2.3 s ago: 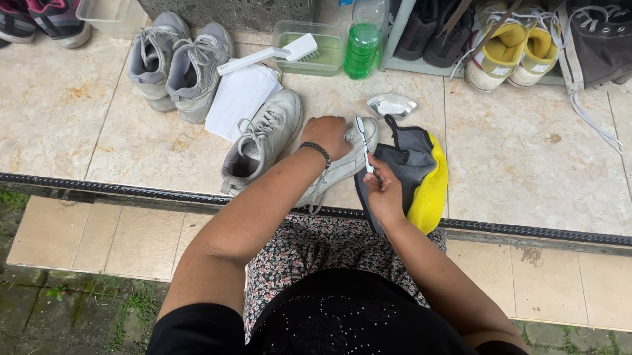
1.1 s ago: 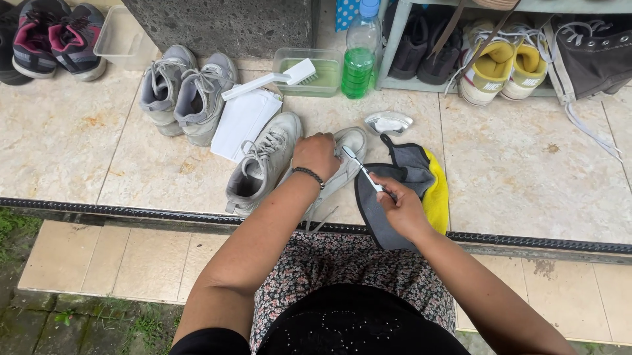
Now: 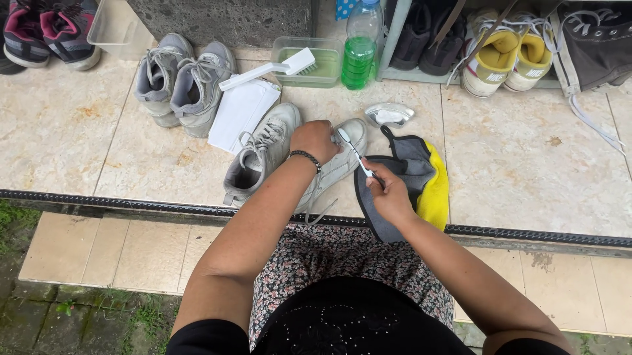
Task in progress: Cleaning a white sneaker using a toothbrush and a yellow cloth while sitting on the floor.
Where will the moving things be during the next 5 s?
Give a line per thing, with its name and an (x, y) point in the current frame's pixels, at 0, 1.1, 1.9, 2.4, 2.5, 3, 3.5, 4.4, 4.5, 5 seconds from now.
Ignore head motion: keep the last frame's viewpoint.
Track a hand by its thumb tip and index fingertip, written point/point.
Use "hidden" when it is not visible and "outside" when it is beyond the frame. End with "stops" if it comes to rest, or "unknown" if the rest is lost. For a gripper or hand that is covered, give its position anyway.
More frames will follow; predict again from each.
white sneaker: (333, 166) (324, 164) (334, 154) (336, 153) (336, 153) (337, 155) (337, 150) (328, 155) stops
white and dark toothbrush: (357, 154) (338, 174) (333, 170) (339, 175) (343, 171) (338, 172) (335, 173) (363, 138) (363, 139) (355, 143)
left hand: (336, 148)/(328, 137) (324, 134)/(319, 130) (321, 131)/(317, 128) (322, 129)/(317, 125) (321, 130)/(317, 126) (324, 132)/(319, 128) (323, 126)/(318, 122) (314, 149)/(319, 151) (317, 149)/(315, 146) (328, 133)/(323, 132)
right hand: (369, 179)/(362, 161) (348, 200)/(345, 179) (349, 198)/(341, 176) (357, 198)/(349, 181) (364, 192)/(355, 176) (361, 192)/(351, 177) (357, 195)/(349, 178) (352, 169)/(356, 161) (354, 168)/(355, 162) (347, 167)/(350, 161)

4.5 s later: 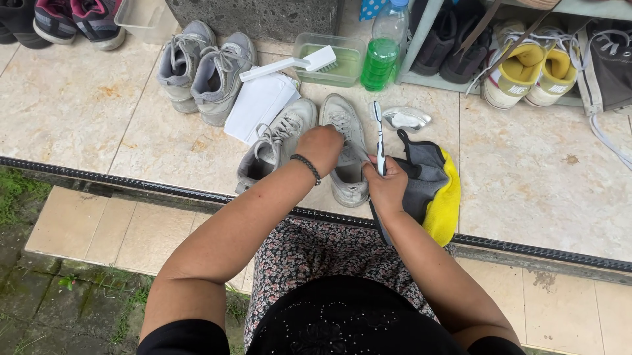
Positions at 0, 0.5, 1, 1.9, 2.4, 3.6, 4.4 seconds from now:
white sneaker: (345, 149) (344, 148) (347, 146) (339, 151) (345, 149) (358, 161) (357, 159)
white and dark toothbrush: (379, 137) (372, 140) (381, 142) (353, 176) (358, 162) (373, 151) (373, 143)
left hand: (333, 142)/(331, 140) (344, 128)/(339, 128) (346, 134)/(342, 123) (329, 163)/(313, 128) (334, 169)/(317, 130) (349, 181)/(335, 136) (341, 180)/(323, 135)
right hand: (367, 165)/(369, 159) (361, 163)/(364, 157) (383, 166)/(374, 156) (364, 211)/(362, 189) (368, 195)/(368, 173) (378, 187)/(380, 164) (379, 178)/(381, 154)

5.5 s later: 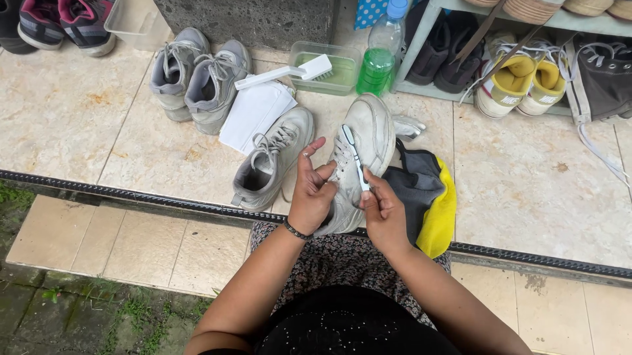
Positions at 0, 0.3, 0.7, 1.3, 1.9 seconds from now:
white and dark toothbrush: (357, 158) (355, 181) (361, 183) (358, 190) (361, 162)
right hand: (366, 192)/(365, 168) (363, 215)/(361, 191) (369, 217)/(369, 194) (364, 225)/(365, 201) (367, 195)/(368, 175)

